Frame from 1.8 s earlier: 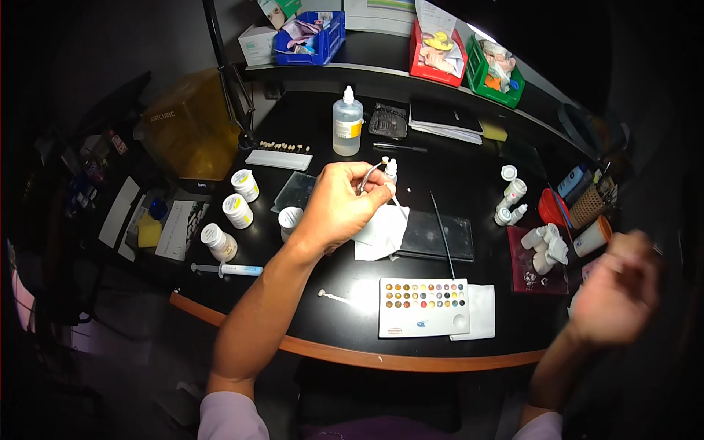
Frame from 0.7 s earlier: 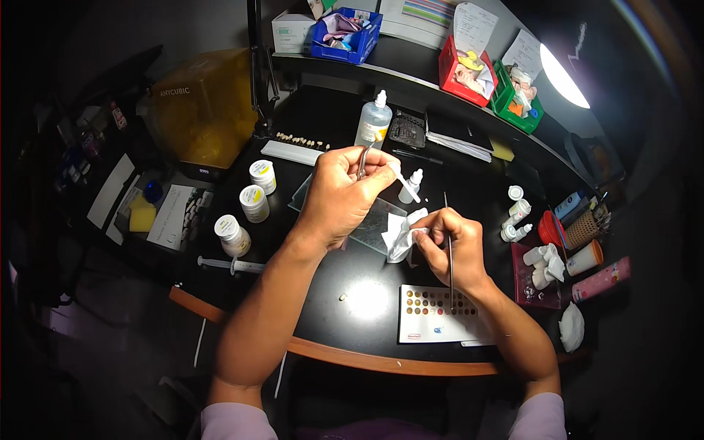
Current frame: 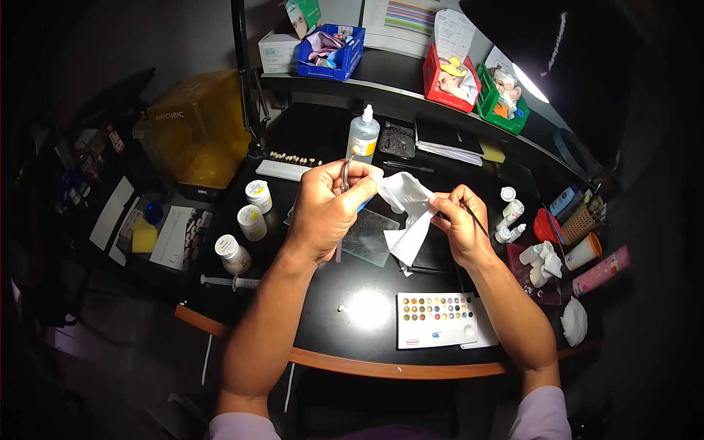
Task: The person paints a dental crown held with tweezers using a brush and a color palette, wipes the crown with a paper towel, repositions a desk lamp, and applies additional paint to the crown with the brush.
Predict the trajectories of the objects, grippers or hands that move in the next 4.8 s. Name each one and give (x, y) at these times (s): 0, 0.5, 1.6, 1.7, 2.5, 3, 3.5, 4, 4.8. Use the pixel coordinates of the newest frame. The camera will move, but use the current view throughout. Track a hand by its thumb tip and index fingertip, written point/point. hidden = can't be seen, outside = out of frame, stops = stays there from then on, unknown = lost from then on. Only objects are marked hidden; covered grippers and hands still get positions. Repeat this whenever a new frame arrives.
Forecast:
metal locking tweezers: (345, 174) (363, 186) (353, 183) (352, 185) (363, 191) (367, 197) (372, 207) (384, 226) (386, 206)
dental crown: (356, 150) (379, 166) (365, 161) (365, 163) (377, 172) (383, 180) (389, 191) (400, 217) (398, 206)
fine black paintbrush: (474, 218) (462, 220) (464, 201) (462, 202) (446, 203) (447, 206) (461, 241) (455, 257) (451, 251)
tooth shade guide tab: hidden hidden hidden hidden (403, 213) (406, 222) (408, 228) (414, 237) (418, 222)
left hand: (378, 175)/(380, 170) (396, 191)/(398, 191) (383, 185)/(383, 182) (384, 187)/(384, 185) (397, 196)/(396, 193) (397, 206)/(395, 202) (400, 217)/(398, 212) (403, 233)/(401, 228) (384, 203)/(384, 212)
right hand: (435, 195)/(451, 203) (432, 200)/(450, 203) (422, 193)/(445, 192) (419, 194)/(442, 192) (418, 194)/(444, 191) (424, 208)/(443, 197) (435, 214)/(450, 218) (428, 239)/(447, 242) (438, 229)/(449, 237)

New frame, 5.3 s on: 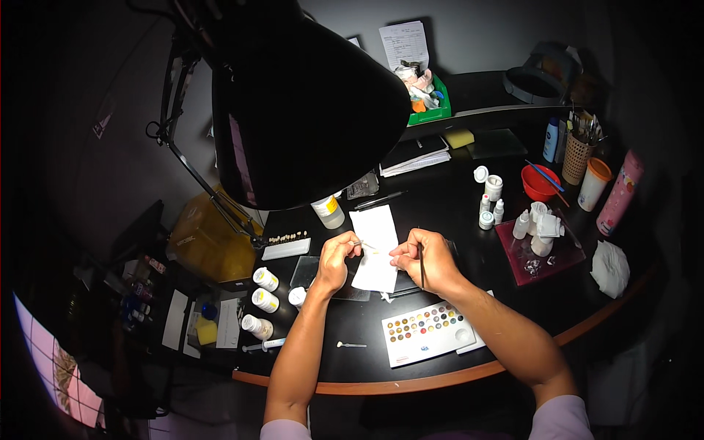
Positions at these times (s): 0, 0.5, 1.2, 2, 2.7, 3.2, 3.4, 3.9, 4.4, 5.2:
fine black paintbrush: (421, 264) (419, 268) (419, 268) (417, 266) outside (292, 16) (286, 22) (291, 13) (297, 4) (312, 6)
black desk lamp: (303, 110) (303, 110) (303, 110) (303, 110) (314, 88) (305, 92) (295, 95) (293, 97) (298, 97) (308, 101)
left hand: (350, 241)/(356, 250) (352, 240)/(362, 249) (355, 240)/(365, 248) (371, 250)/(364, 253) (370, 245)/(363, 250) (370, 248)/(366, 247) (367, 248)/(363, 250) stops
right hand: (398, 254)/(411, 254) (391, 255)/(405, 255) (393, 254)/(405, 256) (389, 258)/(404, 259) (195, 17)/outside (210, 3)/outside (204, 6)/outside (196, 11)/outside (206, 3)/outside outside

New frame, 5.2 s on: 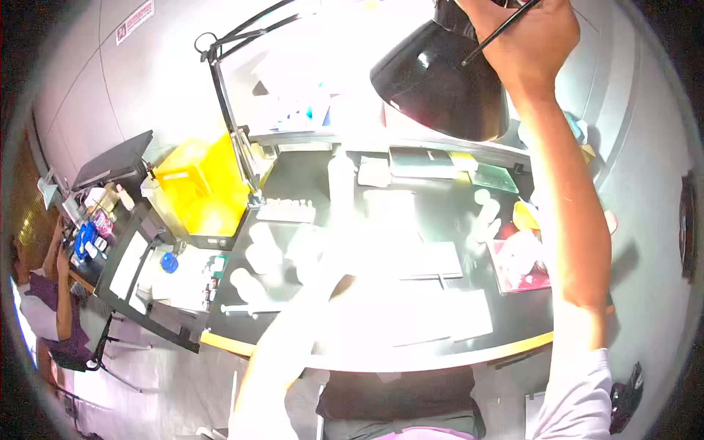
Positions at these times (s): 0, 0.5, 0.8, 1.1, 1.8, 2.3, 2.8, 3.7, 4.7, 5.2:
metal locking tweezers: hidden hidden (364, 232) (365, 234) (378, 217) (374, 217) (372, 215) (369, 213) (375, 217) (376, 233)
fine black paintbrush: (500, 31) (450, 211) (426, 263) (435, 267) (425, 248) (414, 246) (415, 245) (417, 248) (417, 251) (419, 258)
tooth shade guide tab: hidden hidden (391, 241) (390, 245) (397, 228) (384, 231) (382, 227) (384, 227) (386, 231) (394, 240)
left hand: (373, 228)/(368, 230) (374, 225)/(365, 230) (378, 225)/(372, 230) (381, 228)/(376, 232) (370, 212)/(374, 212) (371, 209)/(374, 211) (362, 206)/(368, 212) (365, 207)/(371, 211) (377, 214)/(378, 216) (369, 227)/(373, 226)
right hand: outside (530, 150)/(523, 147) (400, 238)/(398, 237) (397, 242)/(398, 242) (404, 231)/(406, 229) (394, 232)/(396, 229) (389, 228)/(392, 225) (393, 230)/(393, 226) (391, 236)/(393, 232) (408, 243)/(404, 240)

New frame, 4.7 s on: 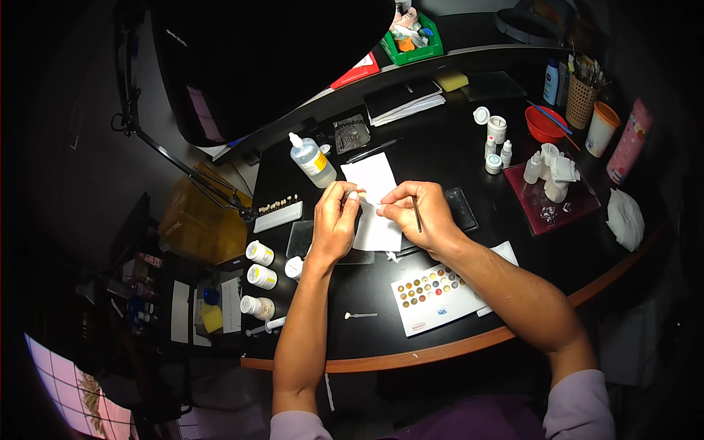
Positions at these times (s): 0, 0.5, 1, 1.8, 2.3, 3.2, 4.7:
metal locking tweezers: (355, 192) (364, 209) (373, 220) (368, 222) (368, 222) (386, 229) (409, 248)
dental crown: (363, 195) (377, 212) (381, 222) (376, 224) (375, 224) (392, 233) (415, 252)
fine black paintbrush: (417, 214) (422, 221) (447, 227) (444, 225) (448, 219) (465, 220) (490, 283)
tooth shade guide tab: (373, 205) (387, 210) (396, 220) (396, 222) (405, 217) (423, 221) (410, 229)
left hand: (355, 190)/(359, 189) (352, 207)/(359, 201) (363, 225)/(370, 212) (362, 229)/(371, 214) (363, 229)/(370, 214) (375, 237)/(378, 226) (396, 252)/(402, 241)
right hand: (381, 208)/(382, 202) (403, 208)/(398, 205) (408, 216)/(405, 214) (406, 220)/(404, 216) (418, 215)/(416, 210) (435, 218)/(439, 216) (461, 277)/(456, 271)

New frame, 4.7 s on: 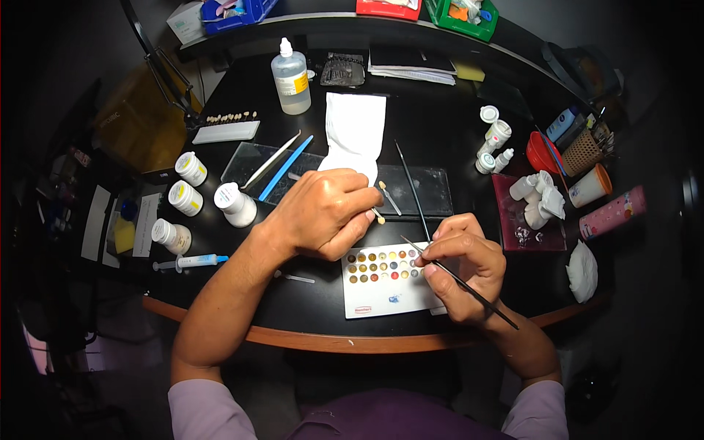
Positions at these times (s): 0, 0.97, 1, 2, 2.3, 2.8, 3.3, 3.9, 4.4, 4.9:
metal locking tweezers: (375, 212) (389, 221) (389, 221) (411, 242) (414, 249) stops
dental crown: (381, 220) (395, 229) (395, 230) (417, 249) (420, 258) stops
fine black paintbrush: (462, 284) (459, 327) (459, 328) (471, 308) stops
left hand: (359, 213)/(369, 202) (367, 222)/(364, 213) (366, 221)/(364, 213) (394, 245)/(422, 221) (399, 251)/(430, 228) stops
right hand: (429, 266)/(427, 258) (428, 317)/(429, 312) (428, 316)/(429, 312) (439, 284)/(445, 277) (442, 282)/(455, 283) (437, 281)/(456, 286) stops

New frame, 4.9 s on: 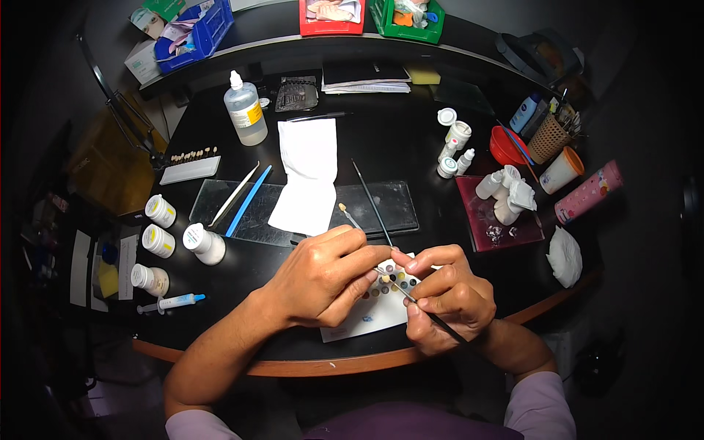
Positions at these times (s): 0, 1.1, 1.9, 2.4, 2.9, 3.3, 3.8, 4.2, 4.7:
dental crown: (385, 278) (386, 284) (390, 277) (390, 277) (391, 278) (399, 275) (401, 268) (430, 235) (423, 224)
fine black paintbrush: (442, 323) (441, 327) (442, 325) (440, 325) (443, 324) (450, 330) (402, 315) (417, 319) (437, 323)
left hand: (368, 273)/(391, 251) (372, 276)/(393, 254) (374, 275)/(390, 256) (372, 273)/(389, 254) (373, 274)/(389, 255) (378, 270)/(394, 250) (377, 266)/(391, 245) (408, 248)/(399, 242) (404, 237)/(395, 232)
right hand: (407, 300)/(426, 303) (409, 305)/(427, 308) (409, 303)/(426, 305) (406, 303)/(424, 304) (411, 302)/(429, 304) (413, 304)/(427, 305) (394, 320)/(397, 318) (448, 300)/(453, 296) (435, 273)/(439, 260)

